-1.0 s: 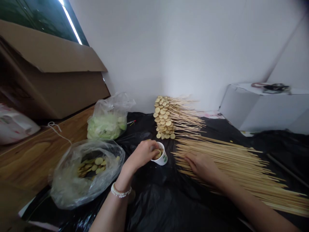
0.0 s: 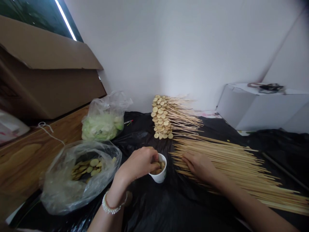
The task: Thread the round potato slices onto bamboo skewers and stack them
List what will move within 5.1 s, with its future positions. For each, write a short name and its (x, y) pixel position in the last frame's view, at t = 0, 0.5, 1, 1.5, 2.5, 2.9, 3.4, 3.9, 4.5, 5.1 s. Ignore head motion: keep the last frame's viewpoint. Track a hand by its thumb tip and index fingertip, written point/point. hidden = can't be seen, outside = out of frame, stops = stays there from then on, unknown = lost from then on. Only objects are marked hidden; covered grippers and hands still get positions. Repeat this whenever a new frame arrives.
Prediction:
round potato slice: hidden (158, 146) (158, 141) (156, 140) (157, 141) (155, 139) (155, 139) (156, 139) stops
bamboo skewer: hidden hidden hidden (170, 143) (171, 146) (171, 145) (172, 146) (172, 147) (172, 149) (173, 149)
left hand: (158, 166)/(158, 165) (159, 142)/(155, 139) (159, 142)/(156, 139) (156, 141)/(155, 138) (158, 142)/(157, 138) (158, 141)/(157, 137) (158, 140)/(157, 137) (159, 140)/(158, 137) (160, 141)/(160, 136) (161, 142)/(160, 137)
right hand: (184, 158)/(185, 162) (185, 157)/(186, 161) (195, 154)/(186, 147) (178, 148)/(170, 141) (179, 151)/(172, 145) (180, 151)/(173, 145) (180, 151)/(173, 145) (179, 152)/(173, 146) (179, 153)/(173, 149) (179, 153)/(173, 151)

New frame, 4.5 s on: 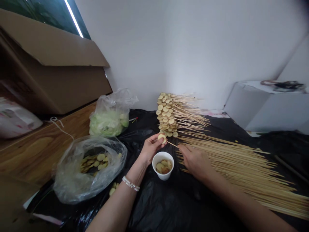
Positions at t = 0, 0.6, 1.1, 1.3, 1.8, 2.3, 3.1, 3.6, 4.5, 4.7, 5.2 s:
right hand: (184, 152)/(178, 147) (184, 152)/(178, 149) (183, 151)/(179, 152) (182, 151)/(179, 153) (181, 149)/(179, 148) (183, 150)/(181, 153) (185, 152)/(182, 154) (181, 149)/(180, 151) (186, 153)/(182, 155) stops

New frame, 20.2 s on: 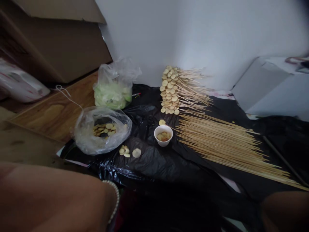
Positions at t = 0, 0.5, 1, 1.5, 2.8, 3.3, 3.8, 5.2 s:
round potato slice: (162, 122) (162, 122) (162, 122) (162, 122) (162, 116) stops
bamboo skewer: (177, 131) (177, 131) (177, 131) (174, 131) (174, 125) (173, 126) (173, 125) (170, 126)

